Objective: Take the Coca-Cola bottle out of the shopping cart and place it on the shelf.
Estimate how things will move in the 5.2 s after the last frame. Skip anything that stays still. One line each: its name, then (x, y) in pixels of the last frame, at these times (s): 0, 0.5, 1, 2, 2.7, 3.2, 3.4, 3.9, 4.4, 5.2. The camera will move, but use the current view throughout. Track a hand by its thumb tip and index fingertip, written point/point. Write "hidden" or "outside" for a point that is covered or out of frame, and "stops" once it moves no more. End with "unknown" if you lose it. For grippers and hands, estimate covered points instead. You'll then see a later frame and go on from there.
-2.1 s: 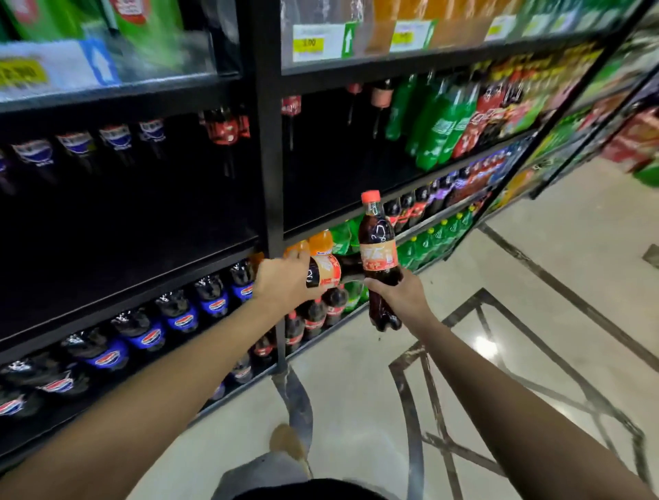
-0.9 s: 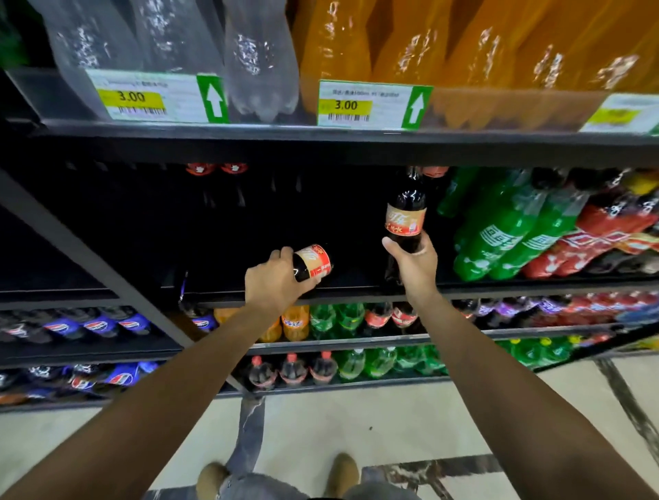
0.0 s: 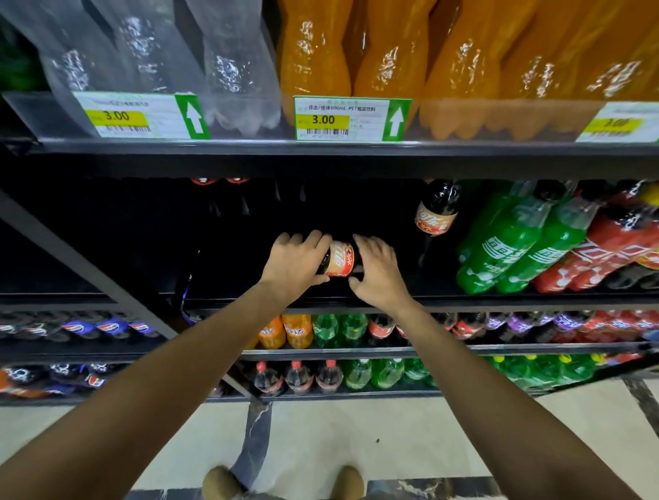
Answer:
Coca-Cola bottle with beige label: (435, 221) (435, 221) (435, 221) (439, 208) (450, 199) (452, 195) (452, 194) (451, 193) (451, 193) hidden
Coca-Cola bottle with beige label: (340, 259) (361, 228) (380, 237) (402, 210) (416, 198) (418, 193) (419, 192) (419, 193) (419, 193) hidden
left hand: (328, 271)/(324, 228) (337, 267)/(330, 242) (364, 284)/(356, 243) (405, 242)/(379, 219) (409, 237)/(393, 211) (410, 231)/(394, 206) (411, 231)/(394, 205) (381, 241)/(371, 223) (268, 318)/(269, 304) outside
right hand: (349, 277)/(357, 235) (348, 251)/(375, 227) (362, 257)/(383, 232) (420, 236)/(447, 226) (430, 230)/(448, 229) (432, 226)/(449, 223) (432, 225)/(450, 221) (415, 240)/(431, 237) (304, 308)/(312, 296) outside

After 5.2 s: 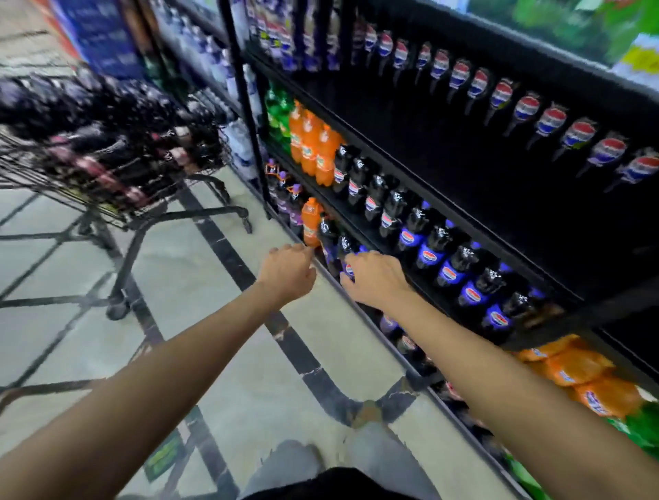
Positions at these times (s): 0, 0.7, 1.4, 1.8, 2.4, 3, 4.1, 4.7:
Coca-Cola bottle with beige label: hidden (182, 161) (182, 161) (182, 161) (182, 161) (181, 162) (189, 156) (189, 146)
Coca-Cola bottle with beige label: hidden (183, 135) (183, 135) (183, 135) (183, 135) (182, 135) (189, 131) (191, 112)
left hand: (312, 264)/(307, 254) (143, 174)/(138, 173) (129, 105)/(126, 109) (146, 115)/(140, 120) (163, 139)/(156, 147) (166, 141)/(160, 150) (166, 140)/(162, 147) (176, 123)/(165, 135)
right hand: (342, 271)/(350, 264) (171, 161)/(178, 163) (146, 102)/(152, 105) (162, 108)/(166, 109) (185, 136)/(178, 130) (190, 132)/(181, 132) (192, 136)/(183, 128) (190, 118)/(191, 107)

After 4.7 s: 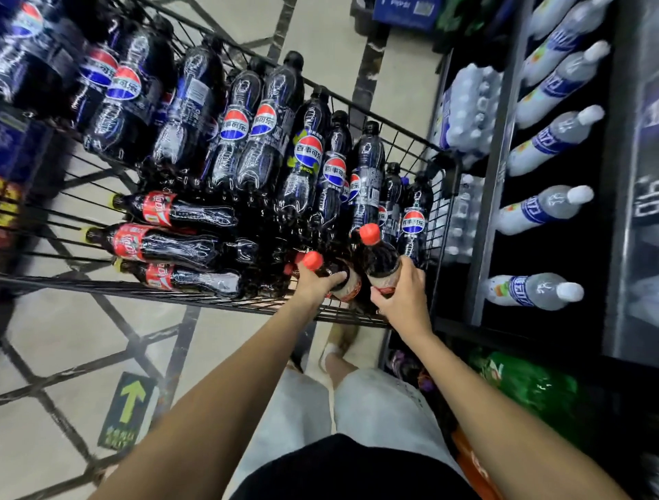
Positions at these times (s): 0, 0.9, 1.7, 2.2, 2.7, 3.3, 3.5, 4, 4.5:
Coca-Cola bottle with beige label: (344, 281) (362, 238) outside outside outside hidden hidden hidden hidden
Coca-Cola bottle with beige label: (385, 275) (429, 264) outside outside hidden hidden hidden hidden hidden
left hand: (345, 278)/(318, 265) (375, 204)/(365, 204) outside outside unknown
right hand: (371, 290)/(397, 258) (393, 261)/(446, 242) outside outside outside unknown

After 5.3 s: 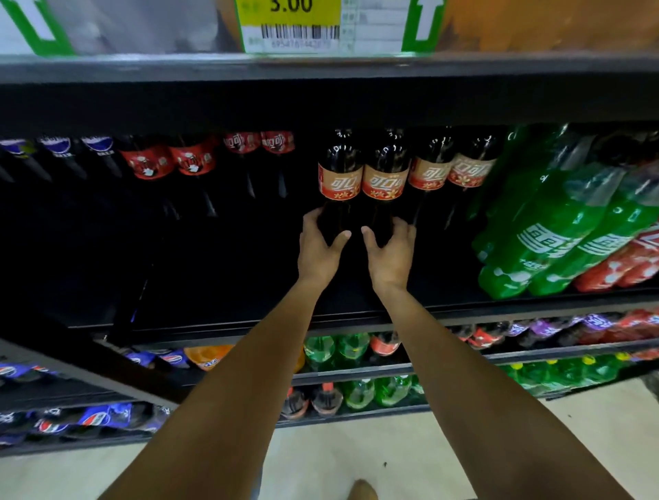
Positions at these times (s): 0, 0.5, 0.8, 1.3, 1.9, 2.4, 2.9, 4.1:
left hand: (348, 231)/(321, 209) (347, 226)/(320, 204) (349, 227)/(321, 204) (324, 262)/(308, 229) (178, 420)/(161, 406) outside outside unknown
right hand: (366, 224)/(394, 217) (367, 220)/(394, 217) (368, 218)/(394, 217) (357, 252)/(373, 242) (244, 401)/(256, 375) outside outside unknown

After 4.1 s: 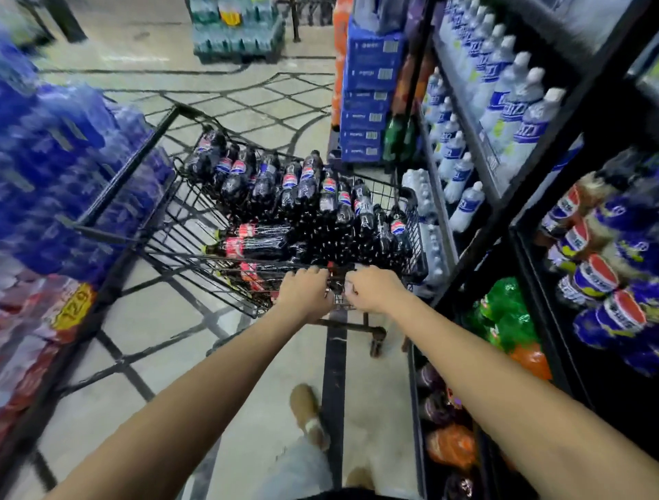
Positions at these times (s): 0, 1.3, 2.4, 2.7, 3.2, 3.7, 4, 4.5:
Coca-Cola bottle with beige label: (342, 293) (342, 293) (351, 284) (352, 292) (357, 282) (357, 266) (361, 251) (366, 218)
Coca-Cola bottle with beige label: (361, 272) (361, 272) (375, 270) (384, 267) (382, 268) (387, 251) (394, 233) (398, 211)
left hand: (331, 290)/(321, 278) (334, 270)/(329, 268) (347, 283)/(348, 281) (349, 291)/(349, 285) (352, 283)/(349, 270) (350, 262)/(352, 250) (356, 248)/(352, 236) (372, 201)/(368, 194)
right hand: (346, 286)/(351, 282) (342, 276)/(337, 263) (371, 264)/(368, 253) (378, 263)/(379, 252) (376, 263)/(378, 253) (379, 247)/(382, 238) (386, 223)/(389, 219) (400, 190)/(404, 185)

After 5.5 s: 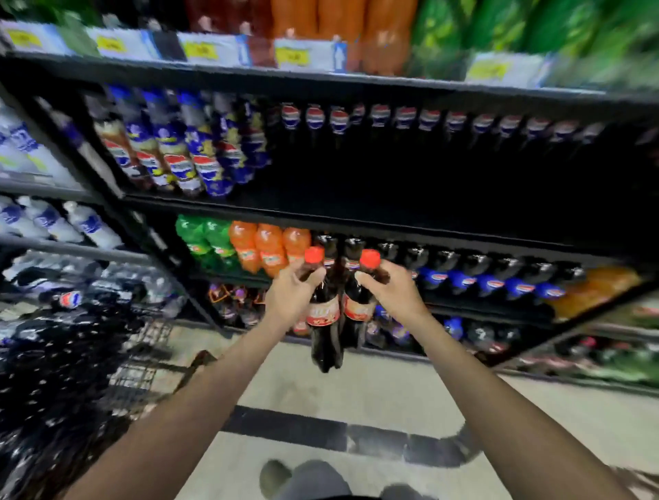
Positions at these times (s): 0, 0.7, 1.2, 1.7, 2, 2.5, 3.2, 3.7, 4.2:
Coca-Cola bottle with beige label: (323, 311) outside outside outside outside outside outside outside outside
Coca-Cola bottle with beige label: (358, 306) outside outside outside outside outside outside outside outside
left hand: (323, 271)/(316, 262) outside outside outside outside outside outside outside outside
right hand: (356, 276)/(355, 272) outside outside outside outside outside outside outside outside

